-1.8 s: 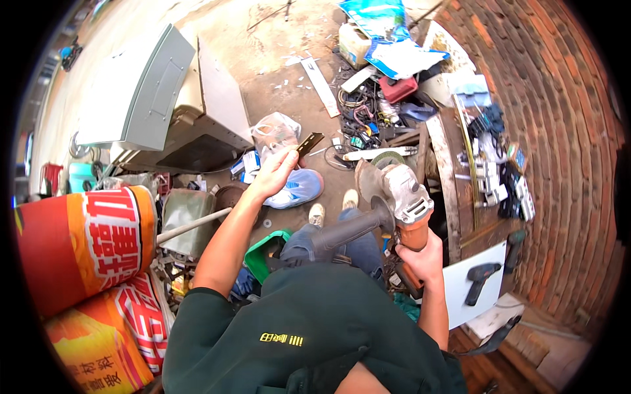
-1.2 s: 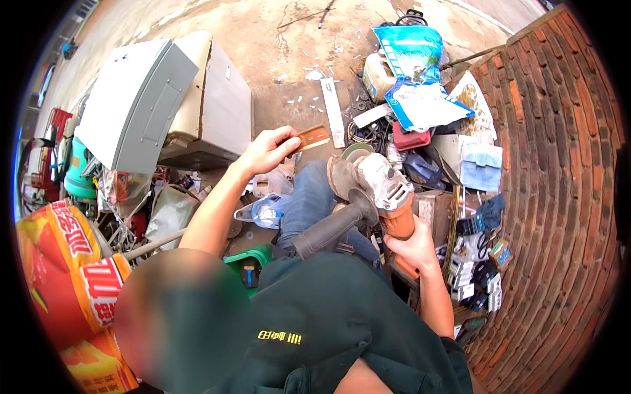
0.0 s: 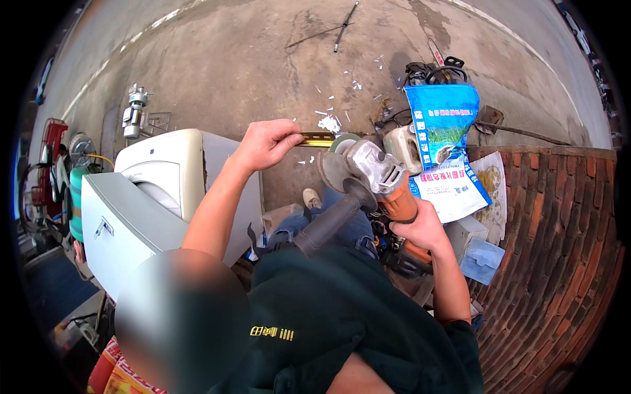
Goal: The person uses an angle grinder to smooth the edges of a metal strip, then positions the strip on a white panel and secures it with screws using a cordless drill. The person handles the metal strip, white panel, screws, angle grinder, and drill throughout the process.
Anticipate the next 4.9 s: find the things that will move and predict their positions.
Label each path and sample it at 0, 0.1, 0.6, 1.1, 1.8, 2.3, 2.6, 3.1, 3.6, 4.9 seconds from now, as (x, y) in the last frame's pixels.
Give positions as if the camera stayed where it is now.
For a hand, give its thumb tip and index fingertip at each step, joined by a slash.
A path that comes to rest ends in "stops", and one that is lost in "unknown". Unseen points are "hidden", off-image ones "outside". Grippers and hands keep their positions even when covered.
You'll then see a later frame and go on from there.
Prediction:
orange and silver angle grinder: (388, 182) (388, 166) (390, 113) (383, 94) (374, 84) (366, 78) (366, 78) (366, 79) (364, 84) (347, 85)
short slotted brass-coloured metal strip: (304, 140) (303, 120) (303, 69) (295, 57) (286, 53) (284, 53) (284, 52) (281, 55) (274, 59) (266, 60)
left hand: (297, 138)/(297, 136) (293, 119)/(294, 117) (297, 68)/(297, 67) (292, 55)/(292, 58) (287, 52)/(292, 62) (285, 52)/(294, 52) (283, 51)/(293, 52) (278, 52)/(274, 75) (271, 52)/(267, 75) (271, 66)/(278, 58)
right hand: (394, 229)/(395, 207) (395, 212)/(396, 190) (404, 150)/(400, 139) (392, 127)/(389, 118) (388, 114)/(387, 103) (383, 106)/(384, 98) (383, 108)/(385, 98) (381, 110)/(381, 100) (378, 117)/(377, 105) (364, 113)/(363, 101)

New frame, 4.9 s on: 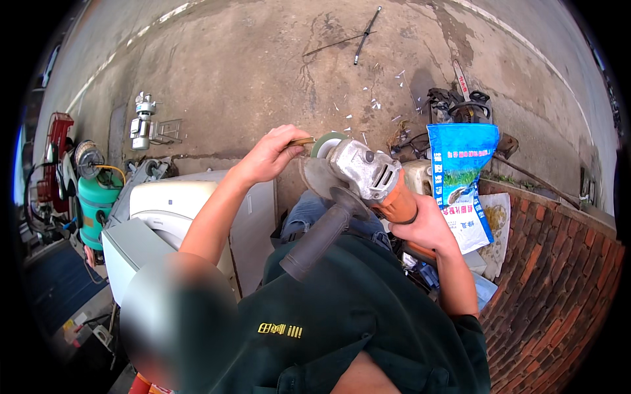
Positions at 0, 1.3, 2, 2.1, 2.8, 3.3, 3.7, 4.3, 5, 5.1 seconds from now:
orange and silver angle grinder: (381, 185) (378, 187) (388, 176) (389, 179) (387, 194) (379, 193) (373, 198) (383, 191) (396, 190) (395, 190)
short slotted brass-coloured metal strip: (294, 143) (290, 140) (286, 143) (286, 142) (279, 129) (274, 126) (274, 126) (272, 114) (277, 121) (286, 118)
left hand: (299, 150)/(308, 142) (296, 146)/(304, 139) (292, 151)/(300, 142) (293, 152)/(300, 143) (276, 130)/(291, 119) (268, 126)/(290, 116) (267, 125)/(291, 115) (284, 122)/(271, 114) (259, 100)/(278, 110) (260, 102)/(278, 110)
right hand: (393, 226)/(394, 204) (391, 225)/(392, 204) (394, 222)/(393, 201) (396, 223)/(395, 202) (399, 233)/(400, 210) (390, 234)/(390, 210) (386, 239)/(385, 216) (390, 235)/(390, 213) (398, 232)/(400, 210) (398, 232)/(400, 210)

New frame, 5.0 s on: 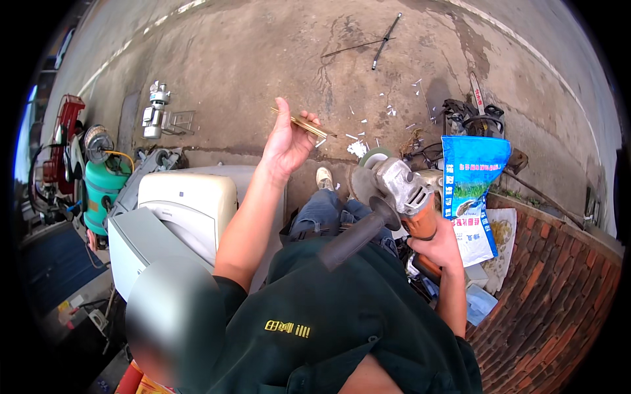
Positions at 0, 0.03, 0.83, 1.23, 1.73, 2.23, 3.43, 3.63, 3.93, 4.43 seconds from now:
orange and silver angle grinder: (412, 200) (411, 200) (399, 183) (395, 188) (389, 187) (397, 189) (362, 384) (339, 390) (313, 380) (299, 371)
short slotted brass-coloured metal strip: (302, 123) (312, 121) (314, 123) (315, 120) (319, 126) (321, 131) (439, 281) (412, 353) (408, 387) hidden
left hand: (285, 101)/(303, 112) (285, 102)/(304, 113) (305, 116)/(310, 118) (307, 115)/(312, 116) (311, 122)/(314, 125) (311, 125)/(312, 128) (432, 272)/(436, 269) (410, 343)/(410, 341) (410, 383)/(413, 380) (403, 393)/(407, 392)
right hand: (412, 240)/(415, 219) (411, 241)/(414, 219) (400, 230)/(402, 211) (397, 231)/(399, 211) (395, 229)/(398, 212) (398, 231)/(401, 208) (351, 371)/(354, 372) (335, 378)/(336, 379) (313, 371)/(314, 373) (302, 365)/(301, 364)

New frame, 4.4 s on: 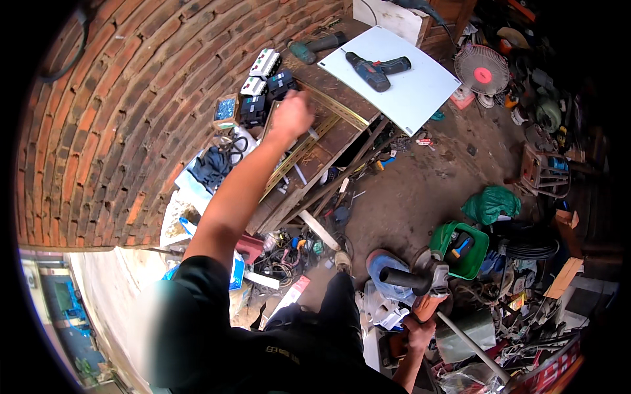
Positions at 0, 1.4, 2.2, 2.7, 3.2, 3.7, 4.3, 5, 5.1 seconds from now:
orange and silver angle grinder: (433, 296) (399, 271) (207, 375) (203, 386) (203, 384) (205, 389) (209, 390) (212, 393) (215, 393)
longer slotted brass-coloured metal strip: (332, 105) (216, 241) outside outside outside outside outside outside outside
left hand: (309, 107)/(302, 100) (227, 260)/(218, 246) outside outside outside outside outside outside outside
right hand: (408, 318)/(414, 313) (387, 299)/(390, 290) (215, 380)/(210, 371) (208, 388)/(205, 380) (205, 382)/(204, 378) (208, 389)/(208, 385) (212, 392)/(212, 386) stops

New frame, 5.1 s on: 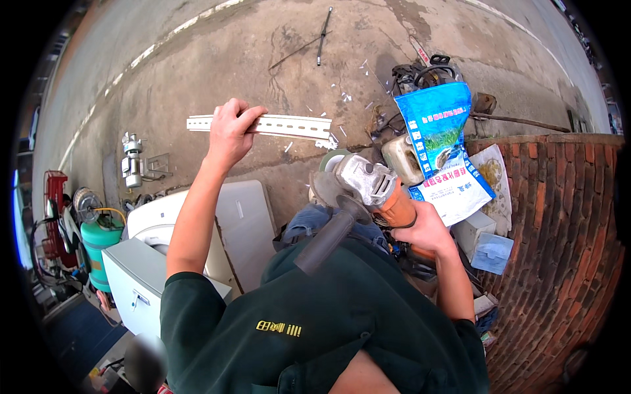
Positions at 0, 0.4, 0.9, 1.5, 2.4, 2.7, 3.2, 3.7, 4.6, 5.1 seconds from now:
orange and silver angle grinder: (382, 192) (385, 182) (390, 183) (397, 188) (393, 188) (391, 189) (392, 189) (388, 191) (387, 189) (409, 188)
longer slotted brass-coloured metal strip: (258, 124) (263, 129) (272, 138) (277, 149) (270, 153) (268, 154) (269, 152) (266, 152) (278, 141) (264, 113)
left hand: (257, 122)/(264, 112) (261, 128)/(270, 118) (263, 140)/(281, 129) (285, 149)/(270, 151) (285, 152)/(264, 152) (285, 152)/(262, 153) (285, 151)/(261, 153) (281, 148)/(261, 151) (282, 137)/(273, 146) (247, 95)/(252, 94)

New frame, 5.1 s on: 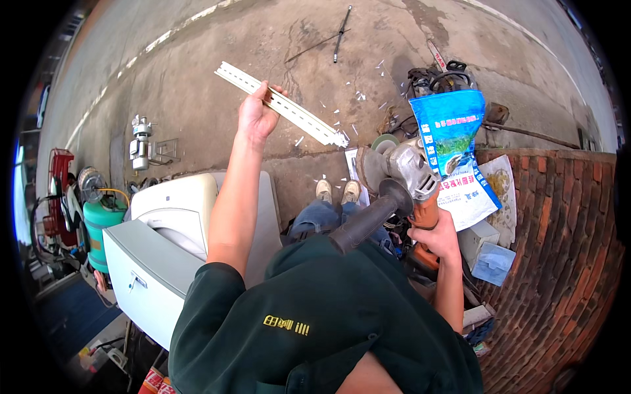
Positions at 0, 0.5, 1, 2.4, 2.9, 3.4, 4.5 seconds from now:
orange and silver angle grinder: (420, 189) (425, 190) (435, 191) (411, 192) (404, 187) (405, 180) (398, 183)
longer slotted brass-coloured metal strip: (280, 102) (275, 108) (272, 104) (304, 144) (299, 134) stops
left hand: (265, 84)/(269, 83) (260, 104)/(264, 98) (284, 107)/(279, 107) (305, 143)/(303, 141) (297, 134)/(295, 132) (296, 135)/(293, 134) (297, 137)/(298, 138)
right hand: (411, 231)/(415, 216) (416, 236)/(417, 220) (422, 236)/(423, 221) (417, 235)/(417, 219) (410, 233)/(410, 215) (411, 228)/(410, 209) (404, 225)/(405, 206)

